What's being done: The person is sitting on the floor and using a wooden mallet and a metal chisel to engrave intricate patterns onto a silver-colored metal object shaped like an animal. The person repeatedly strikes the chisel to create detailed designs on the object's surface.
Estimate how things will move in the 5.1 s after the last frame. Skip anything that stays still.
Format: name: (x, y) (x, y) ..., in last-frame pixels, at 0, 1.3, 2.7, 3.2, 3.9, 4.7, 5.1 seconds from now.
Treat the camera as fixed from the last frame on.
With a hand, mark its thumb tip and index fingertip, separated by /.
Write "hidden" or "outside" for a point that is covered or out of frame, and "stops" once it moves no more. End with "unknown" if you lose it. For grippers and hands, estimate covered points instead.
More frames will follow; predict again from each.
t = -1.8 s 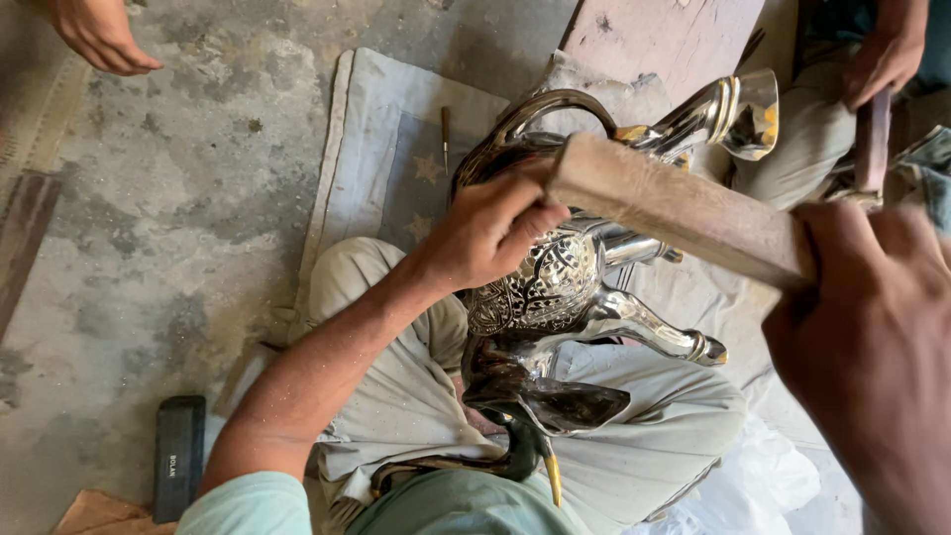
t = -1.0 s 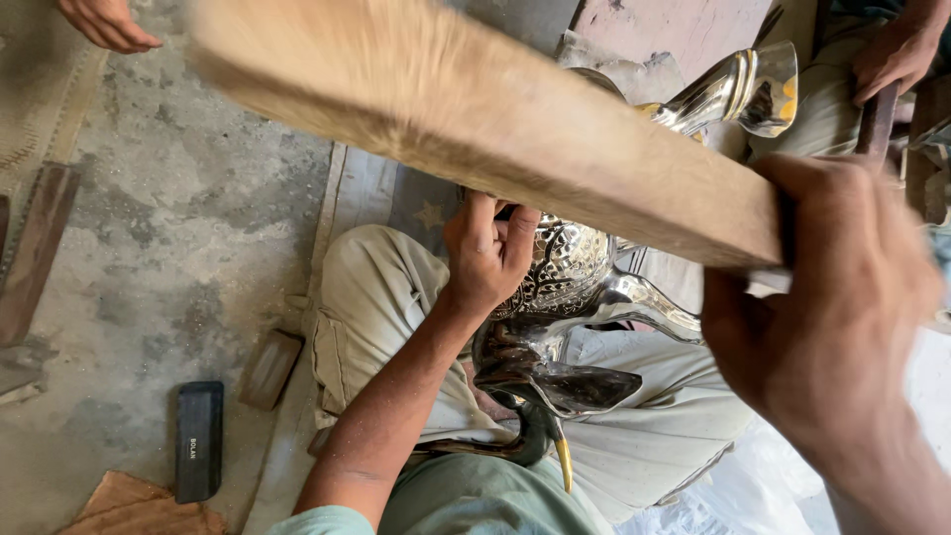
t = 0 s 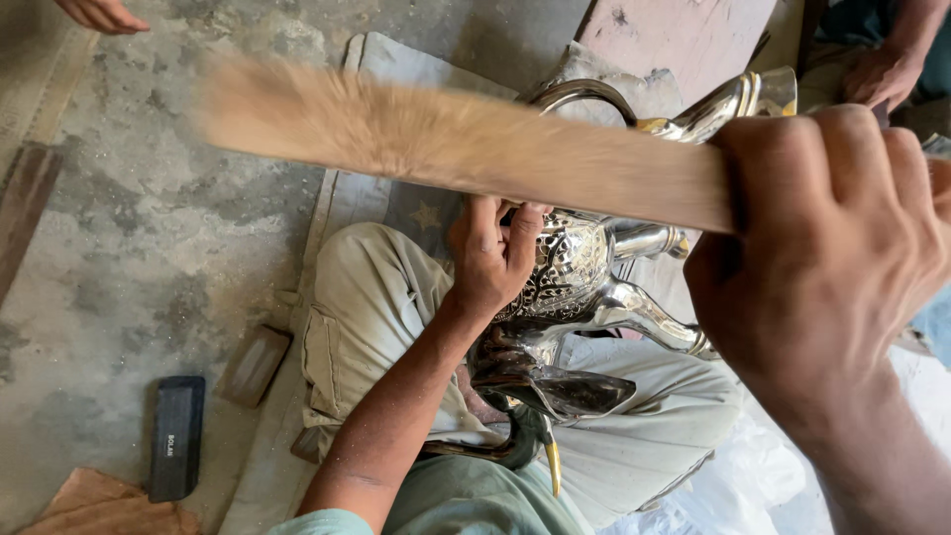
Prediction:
wooden mallet stick: (520, 156) (587, 193) (504, 204) (564, 193) (559, 180) (554, 165) (423, 115)
right hand: (737, 180)/(745, 174) (718, 198)/(737, 197) (688, 224)/(707, 196) (688, 212)/(703, 195) (692, 177)/(719, 171) (700, 149)/(729, 139) (699, 172)/(730, 168)

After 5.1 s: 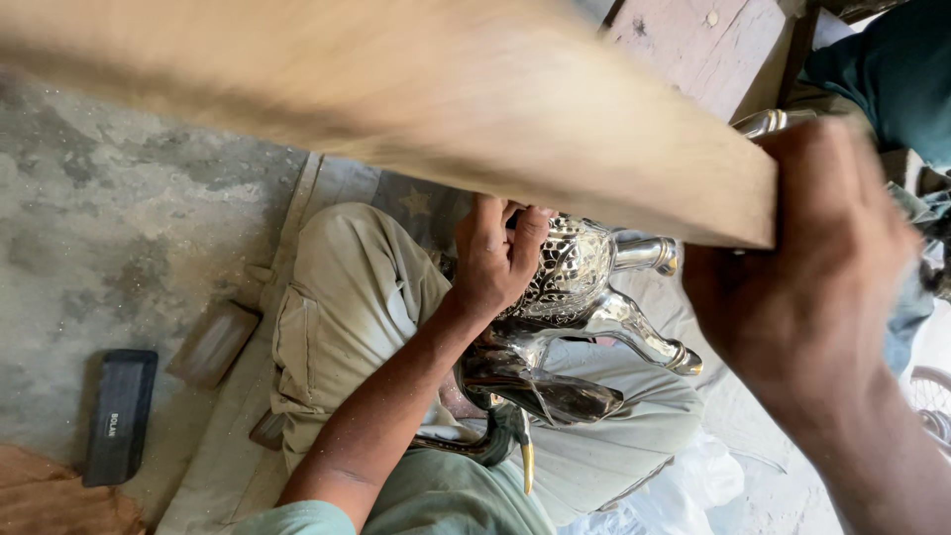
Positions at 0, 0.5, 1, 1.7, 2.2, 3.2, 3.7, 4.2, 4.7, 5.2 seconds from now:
wooden mallet stick: (461, 104) (483, 145) (573, 193) (526, 190) (670, 170) (606, 189) (780, 349) (723, 377) (727, 388) (722, 390)
metal chisel: hidden hidden hidden hidden (493, 180) (387, 245) (343, 272) (398, 288) (541, 296) (557, 314)
left hand: (544, 195)/(539, 175) (546, 202)/(536, 180) (548, 206)/(540, 191) (546, 211)/(534, 205) (525, 198)/(517, 192) (562, 221)/(555, 211) (373, 279)/(356, 259) (425, 310)/(407, 284) (554, 325)/(547, 296) (555, 338)/(570, 306)
right hand: (732, 202)/(761, 201) (738, 180)/(755, 169) (722, 204)/(747, 199) (727, 226)/(747, 228) (718, 278)/(778, 244) (766, 281)/(785, 255) (684, 399)/(696, 410) (657, 410)/(661, 414) (656, 418)/(660, 424) (657, 422)/(667, 432)

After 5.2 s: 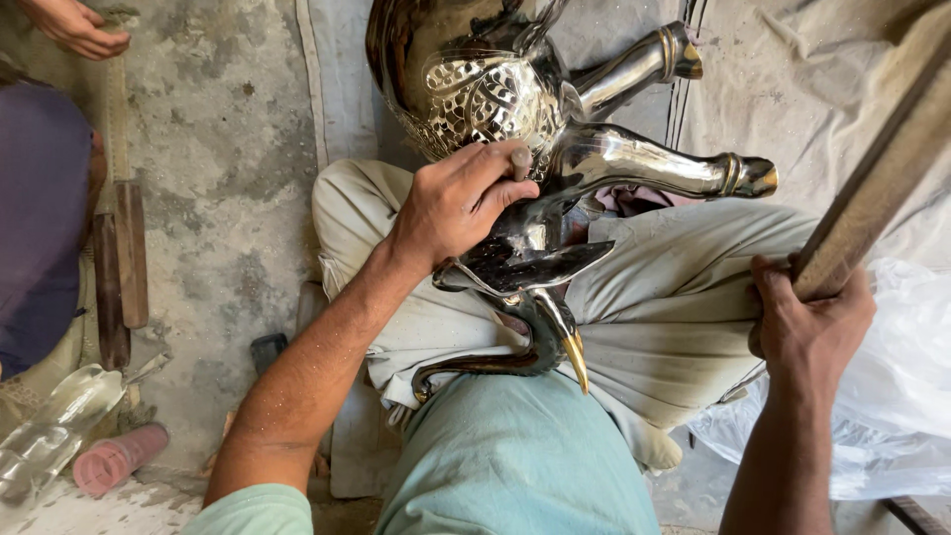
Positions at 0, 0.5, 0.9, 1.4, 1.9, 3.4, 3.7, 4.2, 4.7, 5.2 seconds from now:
wooden mallet stick: (872, 178) (612, 150) (617, 195) (659, 190) (698, 160) (728, 179) (686, 191) (676, 192) (704, 200) (666, 171)
metal chisel: (519, 163) (525, 165) (534, 165) (547, 165) (547, 177) (559, 171) (559, 172) (563, 176) (478, 148) (494, 179)
left hand: (533, 193)/(526, 146) (533, 198)/(526, 150) (521, 185)/(575, 186) (541, 197)/(549, 160) (537, 200)/(558, 161) (527, 189)/(558, 156) (522, 190)/(557, 151) (523, 189)/(557, 152) (507, 169)/(496, 145) (518, 197)/(501, 173)
right hand: (768, 261)/(795, 271) (729, 244)/(761, 227) (654, 269)/(692, 261) (665, 273)/(711, 287) (675, 248)/(729, 265) (686, 248)/(733, 260) (664, 266)/(704, 273) (668, 270)/(718, 277) (673, 297)/(721, 305) (669, 235)/(729, 202)

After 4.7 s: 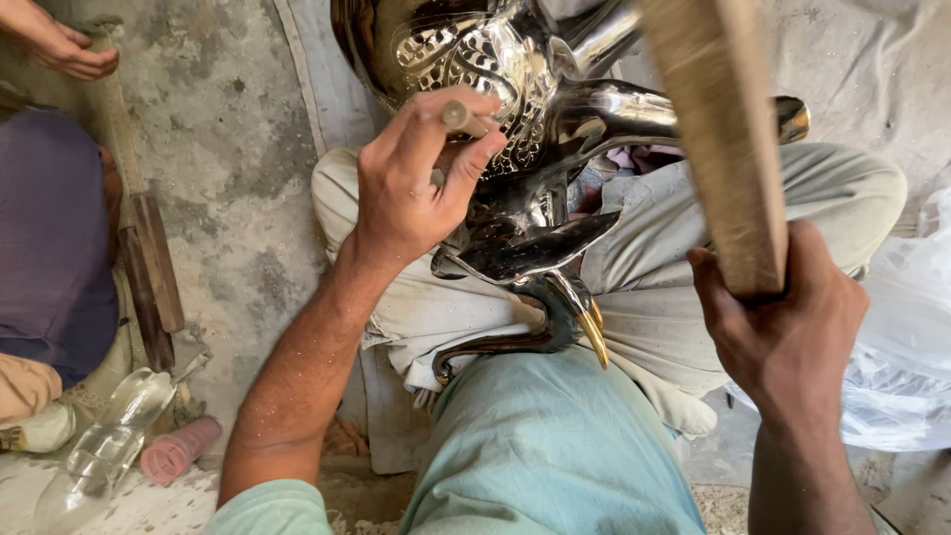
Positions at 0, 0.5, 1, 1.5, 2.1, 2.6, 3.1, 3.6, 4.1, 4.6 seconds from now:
wooden mallet stick: (731, 149) (679, 124) (475, 131) (499, 136) (511, 162) (506, 144) (523, 130) (489, 156) (454, 118) (585, 155)
metal chisel: (467, 122) (490, 153) hidden hidden hidden hidden hidden hidden hidden hidden
left hand: (501, 141)/(485, 116) (518, 169)/(496, 146) (479, 177)/(484, 158) (490, 170)/(487, 151) (484, 165)/(496, 139) (498, 166)/(498, 158) (503, 170)/(499, 162) (491, 166)/(492, 153) (480, 171)/(481, 152) (488, 180)/(484, 156)
right hand: (700, 262)/(757, 266) (687, 198)/(757, 154) (704, 183)/(709, 160) (692, 183)/(698, 157) (680, 184)/(680, 143) (676, 187)/(689, 132) (686, 186)/(701, 124) (689, 152)/(693, 137) (704, 186)/(712, 153) (731, 160)/(717, 168)

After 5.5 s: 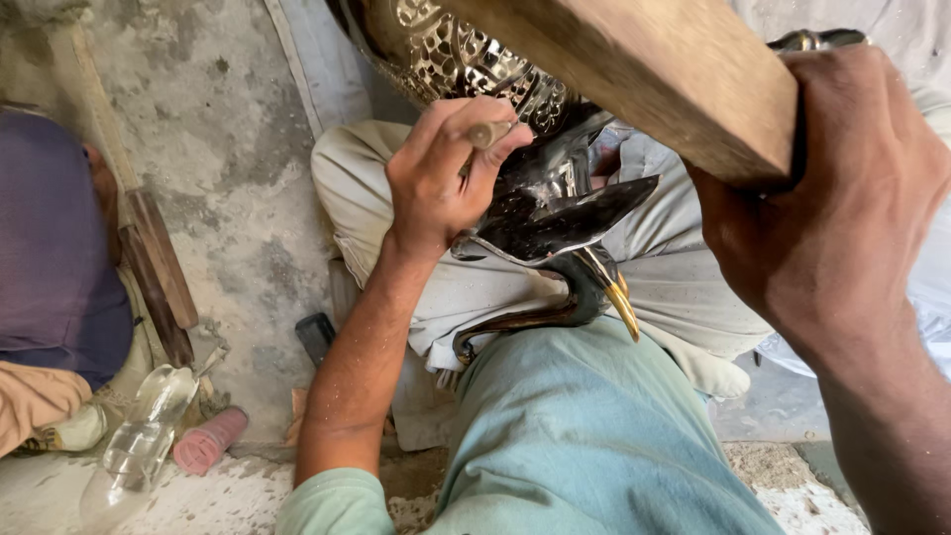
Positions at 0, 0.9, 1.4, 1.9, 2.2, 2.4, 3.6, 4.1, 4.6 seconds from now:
wooden mallet stick: (669, 74) (543, 84) (629, 52) (690, 39) (486, 31) (435, 122) (408, 57) (551, 109) outside
metal chisel: (487, 134) (499, 131) (504, 129) (502, 128) hidden hidden hidden hidden (283, 222)
left hand: (533, 136)/(507, 111) (521, 137)/(505, 113) (523, 135)/(503, 115) (525, 128)/(504, 109) (510, 130)/(488, 133) (499, 143)/(488, 111) (474, 150)/(476, 126) (508, 140)/(496, 123) (318, 211)/(295, 211)
right hand: (718, 150)/(777, 101) (744, 99)/(763, 77) (752, 58)/(757, 72) (731, 78)/(736, 66) (700, 98)/(718, 54) (701, 86)/(721, 46) (680, 110)/(712, 61) (713, 79)/(719, 90) (831, 181)/(846, 188)

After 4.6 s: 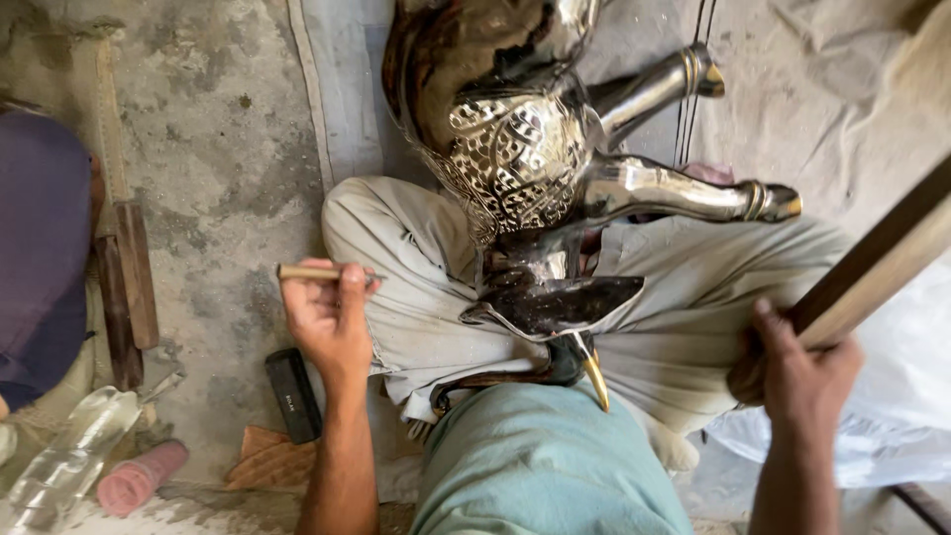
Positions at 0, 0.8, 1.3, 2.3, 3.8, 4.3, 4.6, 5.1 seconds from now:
wooden mallet stick: (869, 275) (877, 232) (802, 182) (640, 167) (642, 191) (827, 232) (846, 238) (754, 192)
metal chisel: (319, 273) (514, 176) (608, 177) (589, 183) (583, 197) (568, 183) (573, 180) (577, 180)
left hand: (352, 268)/(330, 264) (537, 198)/(528, 149) (599, 206)/(614, 163) (592, 205)/(601, 168) (581, 220)/(589, 196) (581, 211)/(574, 179) (579, 208)/(578, 167) (583, 211)/(581, 170)
right hand: (765, 300)/(775, 307) (767, 286)/(770, 299) (735, 301)/(818, 250) (704, 299)/(755, 251) (692, 337)/(749, 300) (710, 310)/(781, 287) (733, 286)/(820, 251) (770, 262)/(805, 254)

